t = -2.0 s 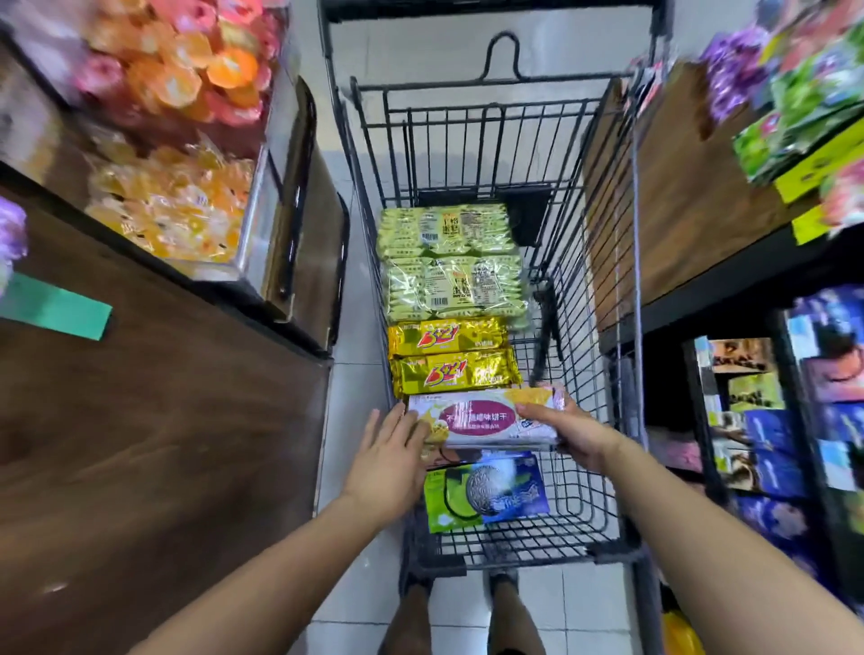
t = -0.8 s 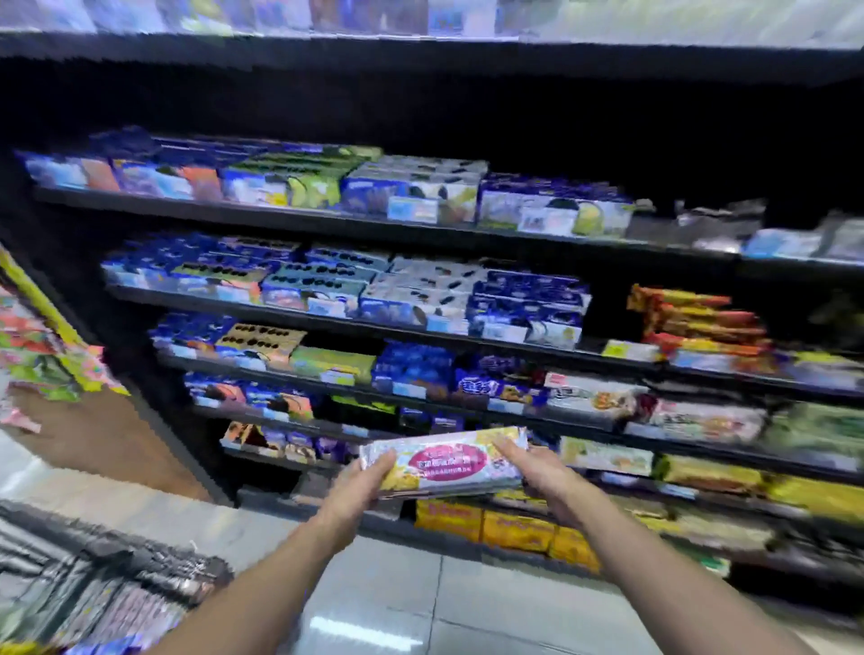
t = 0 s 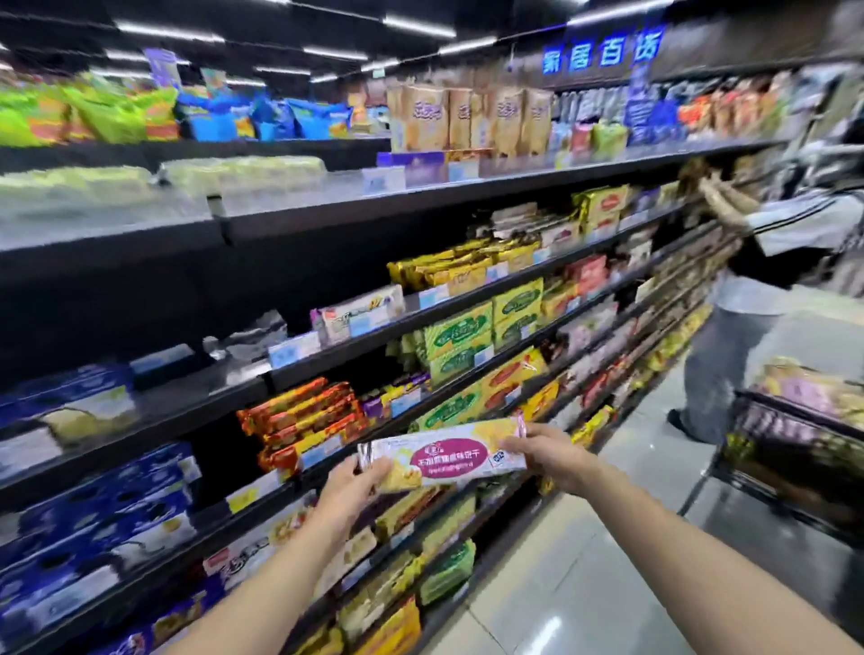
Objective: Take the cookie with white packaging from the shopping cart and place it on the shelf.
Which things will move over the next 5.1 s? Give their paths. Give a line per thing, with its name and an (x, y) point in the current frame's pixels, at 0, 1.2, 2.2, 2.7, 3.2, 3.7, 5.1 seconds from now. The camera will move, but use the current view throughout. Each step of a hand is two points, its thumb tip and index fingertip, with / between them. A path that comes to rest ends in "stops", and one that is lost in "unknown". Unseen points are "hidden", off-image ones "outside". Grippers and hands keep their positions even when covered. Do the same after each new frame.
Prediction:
white cookie packs with purple label: (445, 456) (552, 265) (510, 237) (507, 235) (507, 234) (507, 234) hidden
left hand: (388, 460)/(386, 462) (555, 242)/(540, 229) (540, 217)/(515, 212) (548, 214)/(520, 205) (545, 226)/(532, 233) (481, 318)/(462, 319) unknown
right hand: (496, 449)/(497, 454) (616, 241)/(611, 234) (580, 207)/(585, 207) (581, 219)/(582, 220) (564, 227)/(569, 235) (491, 294)/(494, 298) outside

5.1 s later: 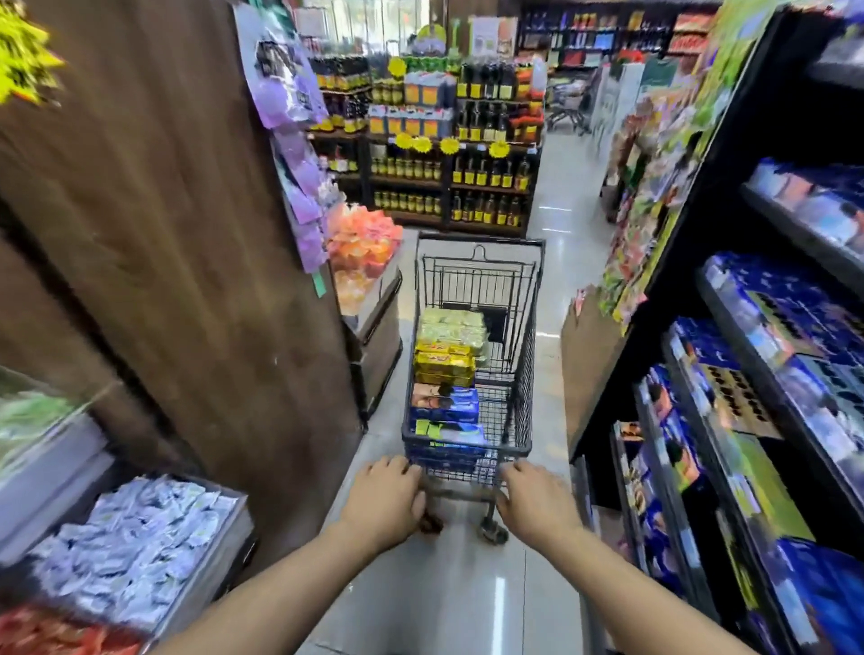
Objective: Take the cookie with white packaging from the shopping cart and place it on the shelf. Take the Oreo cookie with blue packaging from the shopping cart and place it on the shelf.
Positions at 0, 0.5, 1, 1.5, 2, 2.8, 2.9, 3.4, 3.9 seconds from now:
blue and green Oreo box: (450, 434) (450, 434) (450, 434) (449, 430) (449, 422) (506, 385) (523, 396) (605, 507) (679, 538)
left hand: (418, 502)/(408, 501) (400, 389)/(400, 384) (413, 376)/(422, 375) (425, 429)/(435, 425) (425, 424)/(434, 418) (520, 361)/(537, 351) (537, 368)/(551, 358) (593, 457)/(593, 453) (645, 508)/(653, 491)
right hand: (498, 490)/(501, 476) (456, 392)/(463, 387) (476, 387)/(479, 387) (468, 432)/(480, 434) (464, 422)/(468, 432) (530, 371)/(540, 365) (551, 381)/(569, 384) (603, 543)/(622, 566) (663, 572)/(691, 574)

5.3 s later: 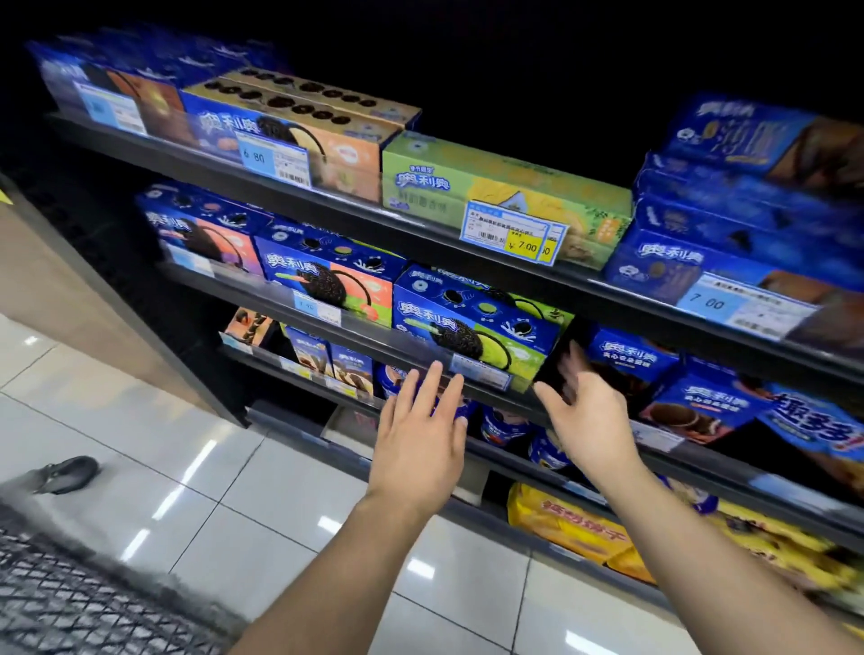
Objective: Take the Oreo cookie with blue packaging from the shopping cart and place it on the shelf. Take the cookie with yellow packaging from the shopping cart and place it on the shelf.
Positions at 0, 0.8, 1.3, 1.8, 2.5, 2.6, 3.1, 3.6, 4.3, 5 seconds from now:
left hand: (458, 413)/(455, 369) outside outside outside unknown
right hand: (537, 385)/(574, 347) outside outside outside unknown

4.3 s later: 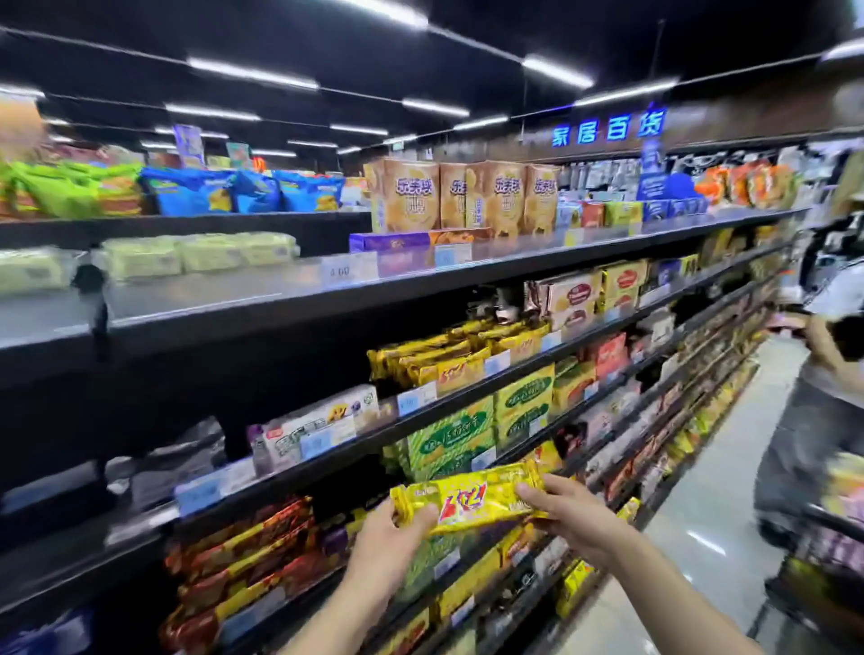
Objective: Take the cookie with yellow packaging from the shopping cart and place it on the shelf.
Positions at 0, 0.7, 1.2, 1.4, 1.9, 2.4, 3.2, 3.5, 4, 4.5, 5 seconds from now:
yellow 3+2 cookie packs: (470, 498) (526, 325) (516, 319) stops
left hand: (433, 508)/(430, 515) (510, 331)/(480, 312) (508, 322)/(473, 300) (511, 325)/(477, 301) (511, 330)/(475, 304) (413, 530)/(393, 518) unknown
right hand: (518, 492)/(522, 479) (558, 328)/(554, 312) (539, 314)/(545, 314) (548, 314)/(560, 308) (547, 325)/(564, 339) (446, 459)/(468, 471) unknown

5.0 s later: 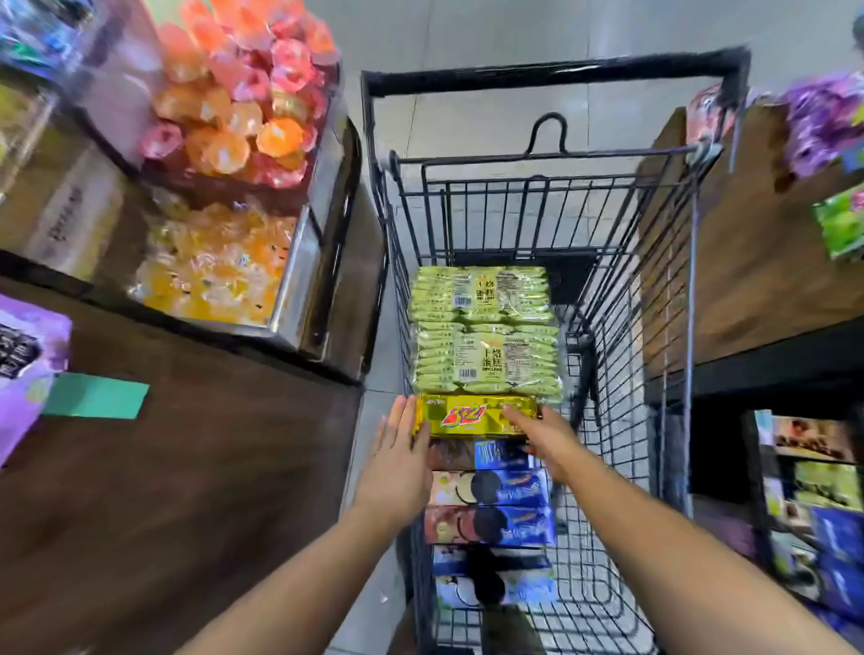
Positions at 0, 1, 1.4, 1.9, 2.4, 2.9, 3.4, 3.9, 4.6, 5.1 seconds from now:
yellow 3+2 cookie packs: (475, 416) (548, 470) outside outside hidden hidden hidden hidden hidden hidden
left hand: (423, 465)/(419, 430) (492, 454)/(466, 436) (689, 649)/(627, 605) outside unknown
right hand: (496, 407)/(532, 409) (573, 502)/(589, 475) outside outside unknown

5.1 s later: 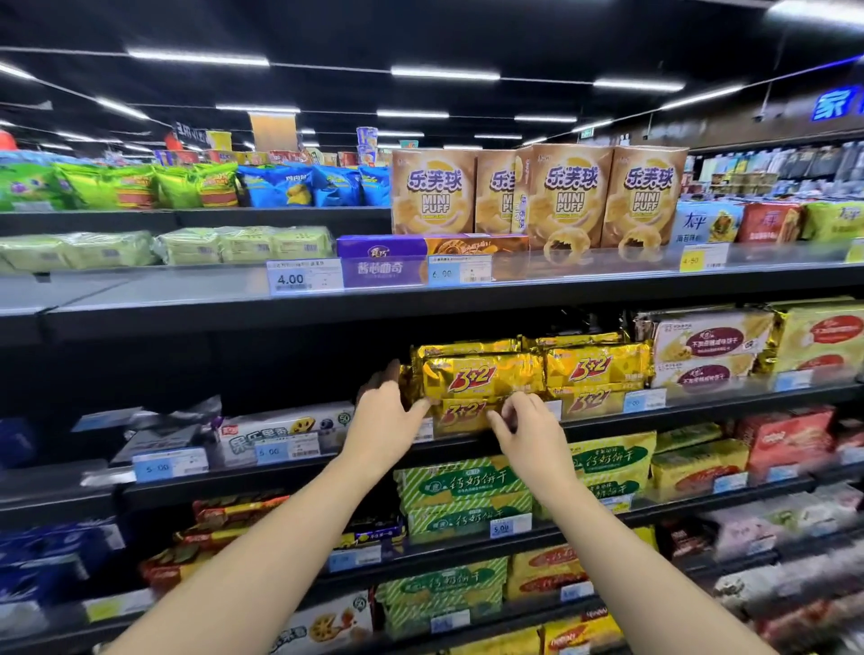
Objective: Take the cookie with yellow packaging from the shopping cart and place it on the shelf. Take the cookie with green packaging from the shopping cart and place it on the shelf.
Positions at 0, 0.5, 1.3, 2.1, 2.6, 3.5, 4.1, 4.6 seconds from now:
left hand: (428, 395)/(392, 365) (180, 604)/(189, 570) unknown
right hand: (491, 412)/(506, 421) (259, 538)/(278, 531) unknown

